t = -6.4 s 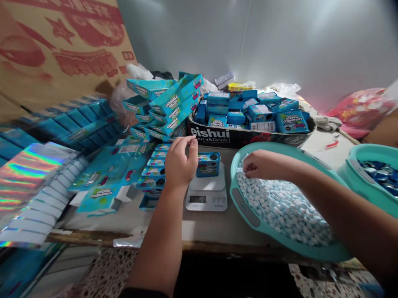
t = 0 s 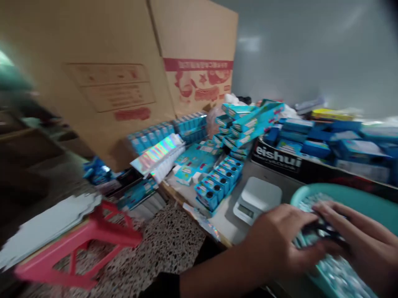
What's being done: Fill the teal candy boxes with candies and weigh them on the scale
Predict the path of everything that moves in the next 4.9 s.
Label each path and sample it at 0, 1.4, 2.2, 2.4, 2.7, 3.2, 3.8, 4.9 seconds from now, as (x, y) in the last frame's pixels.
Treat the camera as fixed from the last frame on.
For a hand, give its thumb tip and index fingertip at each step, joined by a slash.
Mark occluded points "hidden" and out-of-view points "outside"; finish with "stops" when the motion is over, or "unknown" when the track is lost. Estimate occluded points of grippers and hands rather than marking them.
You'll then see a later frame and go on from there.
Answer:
handful of blue round caps: (323, 231) (343, 214) (356, 215) (354, 213) (347, 217) (333, 221) (360, 221) (349, 223)
left hand: (335, 249)/(326, 222) (245, 170)/(241, 171) (243, 167)/(240, 165) (270, 183)/(270, 177) (330, 225)/(344, 215) (317, 214)/(316, 211) (244, 165)/(239, 160) (236, 171)/(235, 162)
right hand: (300, 206)/(289, 212) (334, 193)/(320, 211) (337, 190)/(339, 206) (338, 193)/(336, 209) (339, 195)/(333, 209) (337, 200)/(320, 215) (343, 197)/(338, 217) (325, 202)/(324, 221)

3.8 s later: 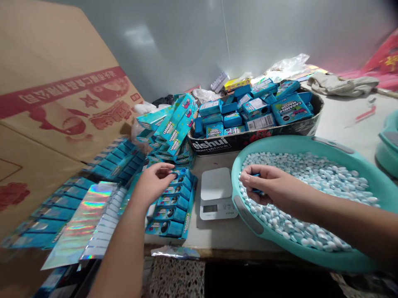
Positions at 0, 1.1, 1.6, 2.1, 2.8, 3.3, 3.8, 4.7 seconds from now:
handful of blue round caps: (256, 185) (253, 189) (257, 183) (255, 173) (254, 188) (242, 186) (245, 185) (248, 184)
left hand: (180, 176)/(177, 172) (183, 181)/(180, 173) (188, 172)/(182, 173) (187, 174)/(187, 175) (198, 174)/(199, 174) (245, 196)/(250, 193) (180, 189)/(181, 185) (186, 181)/(186, 178)
right hand: (237, 176)/(249, 186) (232, 185)/(244, 196) (236, 173)/(245, 187) (237, 168)/(247, 186) (238, 172)/(242, 182) (237, 181)/(238, 185) (237, 182)/(240, 181) (234, 180)/(240, 188)

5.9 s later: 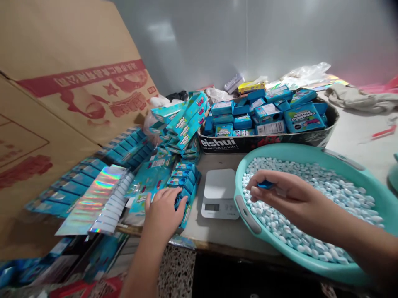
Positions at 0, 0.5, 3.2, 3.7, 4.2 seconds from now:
handful of blue round caps: (266, 185) (253, 191) hidden (255, 275) (218, 205)
left hand: (184, 198)/(183, 191) (192, 206)/(189, 192) (123, 260)/(125, 258) outside/(233, 269) (184, 223)/(188, 213)
right hand: (251, 188)/(251, 195) (241, 198)/(237, 184) unknown

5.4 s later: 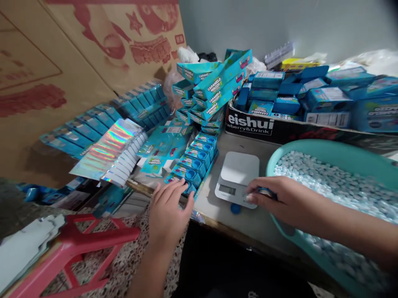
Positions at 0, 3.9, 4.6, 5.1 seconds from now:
teal candy box: hidden hidden (315, 152) (299, 151)
left hand: (190, 192)/(189, 185) (287, 218)/(293, 184) (329, 154)/(309, 144) (303, 147)/(275, 125)

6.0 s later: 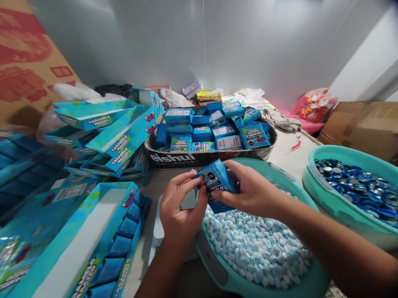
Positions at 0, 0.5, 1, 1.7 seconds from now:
left hand: (203, 189)/(203, 180) (199, 186)/(199, 182) (193, 183)/(194, 184) (201, 184)/(196, 184)

